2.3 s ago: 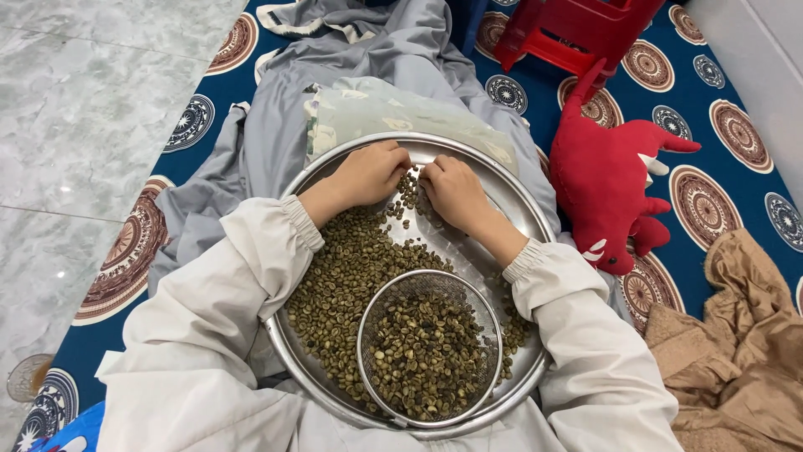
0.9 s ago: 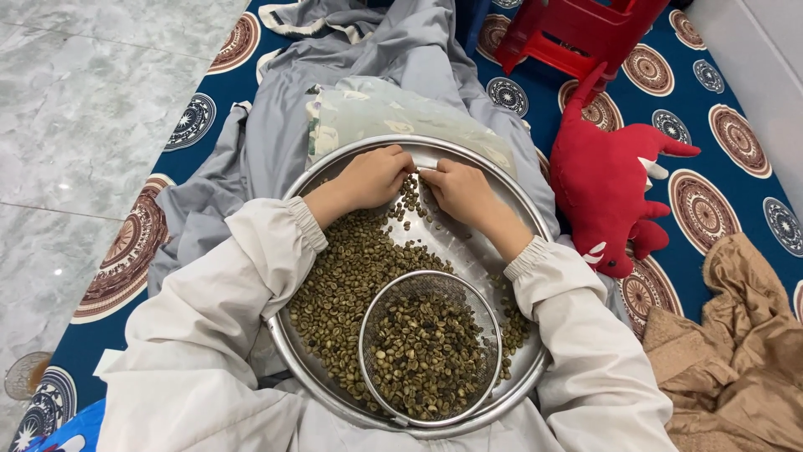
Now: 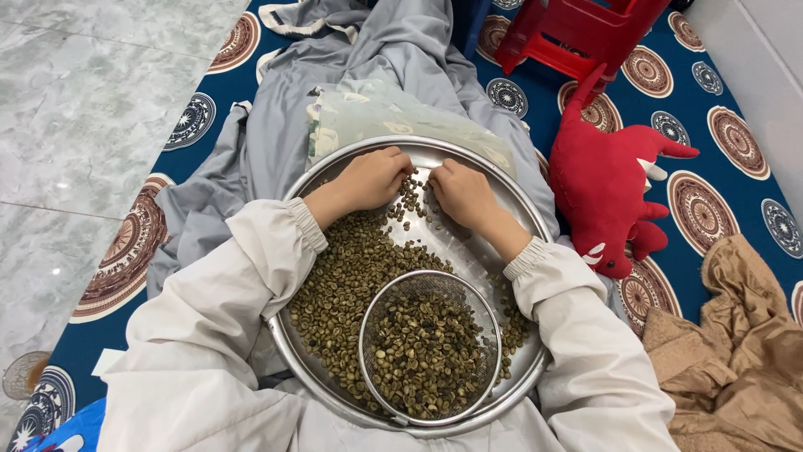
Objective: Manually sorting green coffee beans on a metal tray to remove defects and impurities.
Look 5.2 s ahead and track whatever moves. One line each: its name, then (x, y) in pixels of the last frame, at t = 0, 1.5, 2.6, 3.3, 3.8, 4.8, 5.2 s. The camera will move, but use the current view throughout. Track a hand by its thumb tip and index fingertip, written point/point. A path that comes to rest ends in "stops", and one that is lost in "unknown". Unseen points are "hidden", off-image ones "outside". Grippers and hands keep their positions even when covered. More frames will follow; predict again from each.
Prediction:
left hand: (400, 175)/(403, 174) (401, 164)/(402, 165) (377, 127)/(380, 133) (395, 168)/(399, 170) (402, 189)/(403, 187) (386, 211)/(391, 211) (391, 205)/(392, 197)
right hand: (434, 179)/(437, 179) (426, 161)/(421, 160) (408, 178)/(402, 173) (420, 188)/(419, 186) (460, 148)/(459, 154) (433, 216)/(427, 210) (427, 218)/(421, 212)

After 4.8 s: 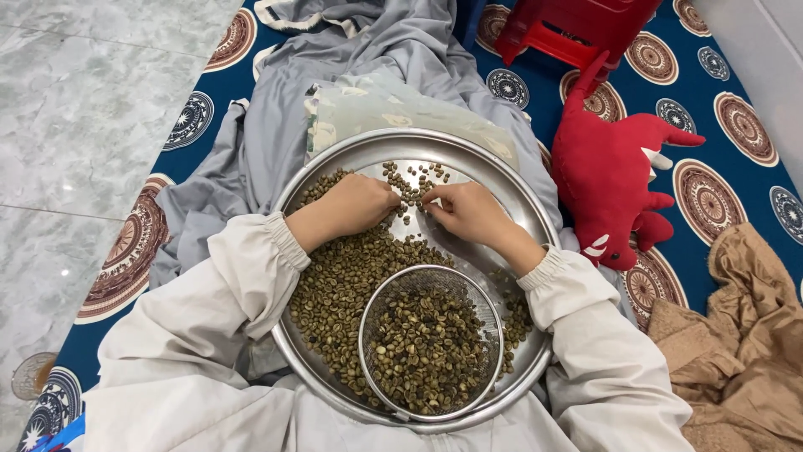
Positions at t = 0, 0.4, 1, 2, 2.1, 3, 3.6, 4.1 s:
left hand: (385, 205)/(390, 205) (390, 199)/(390, 192) (382, 168)/(382, 179) (389, 169)/(401, 173) (389, 171)/(400, 174) (407, 170)/(408, 171) (399, 140)/(400, 150) (410, 176)/(417, 174)
right hand: (432, 209)/(426, 204) (426, 212)/(420, 205) (426, 203)/(426, 196) (441, 184)/(436, 178) (438, 174)/(432, 171) (437, 180)/(435, 175) (440, 176)/(435, 174) (458, 156)/(451, 164)

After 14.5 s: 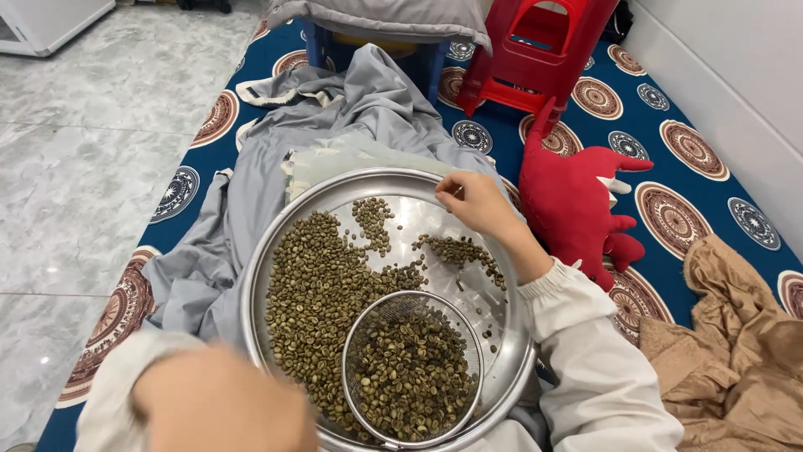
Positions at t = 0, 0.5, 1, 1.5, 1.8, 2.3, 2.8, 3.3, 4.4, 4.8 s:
small cluster of green coffee beans: (454, 251) (432, 249) (420, 251) (422, 256) (420, 256) (423, 257) (425, 255) (440, 258) (425, 259) (437, 260)
left hand: outside/(243, 444) (397, 234)/(398, 234) (408, 241)/(405, 236) (406, 244)/(404, 240) (412, 246)/(410, 244) (416, 246)/(412, 245) (412, 244)/(410, 240) (408, 236)/(411, 234) (414, 253)/(417, 250) (416, 251)/(418, 250)
right hand: (442, 198)/(439, 195) (434, 233)/(426, 231) (426, 237)/(427, 234) (435, 234)/(426, 231) (432, 244)/(428, 241) (436, 242)/(435, 240) (436, 238)/(434, 235) (448, 218)/(442, 220) (433, 250)/(432, 246) (448, 234)/(442, 235)

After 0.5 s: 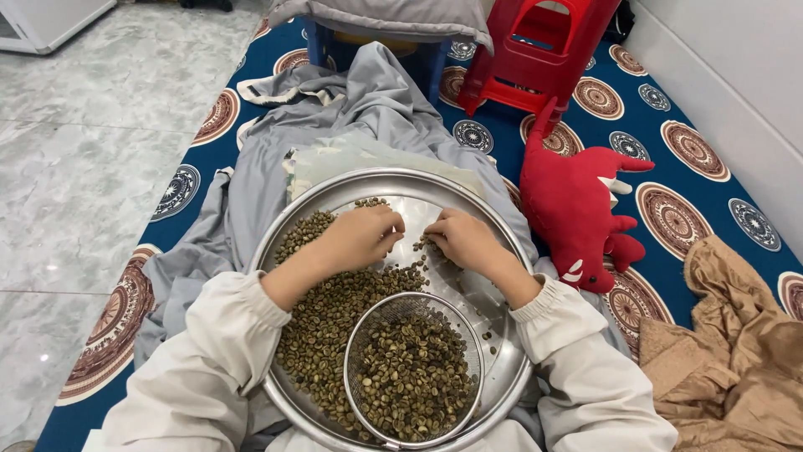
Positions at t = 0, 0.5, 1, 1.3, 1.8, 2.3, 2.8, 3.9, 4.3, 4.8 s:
small cluster of green coffee beans: (433, 250) (420, 252) (423, 257) (421, 257) (423, 258) (426, 256) (440, 260) (426, 260) (437, 262) (449, 258)
left hand: (398, 235)/(399, 235) (409, 242)/(406, 237) (407, 245)/(405, 241) (413, 247)/(410, 244) (417, 247)/(412, 246) (412, 244)/(410, 241) (408, 237)/(412, 235) (414, 254)/(417, 251) (417, 252)/(418, 251) (424, 239)/(419, 244)
right hand: (435, 235)/(427, 232) (427, 238)/(428, 235) (436, 235)/(427, 232) (432, 245)/(429, 242) (437, 243)/(436, 242) (437, 240)/(435, 236) (450, 220)/(443, 222) (434, 251)/(433, 248) (449, 236)/(443, 236) (470, 245)/(461, 251)

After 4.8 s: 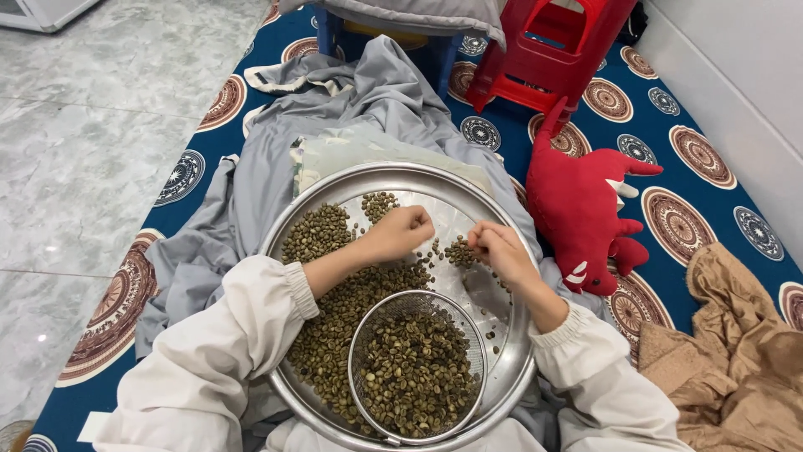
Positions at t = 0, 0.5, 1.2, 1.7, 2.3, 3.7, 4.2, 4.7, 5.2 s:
small cluster of green coffee beans: (457, 252) (466, 250) (432, 222) (424, 217) (424, 217) (418, 216) stops
left hand: (432, 232)/(426, 237) (411, 205)/(402, 211) (390, 210)/(380, 208) (372, 218)/(362, 215) (386, 202)/(381, 198) (401, 203)/(399, 200) (400, 214)/(399, 211) stops
right hand: (479, 240)/(469, 245) (466, 268)/(508, 260) (421, 217)/(451, 226) (453, 212)/(471, 227) (460, 248)/(488, 265) (441, 192)/(438, 192) (427, 220)/(419, 214) (419, 220)/(415, 214) (420, 219)/(419, 214)

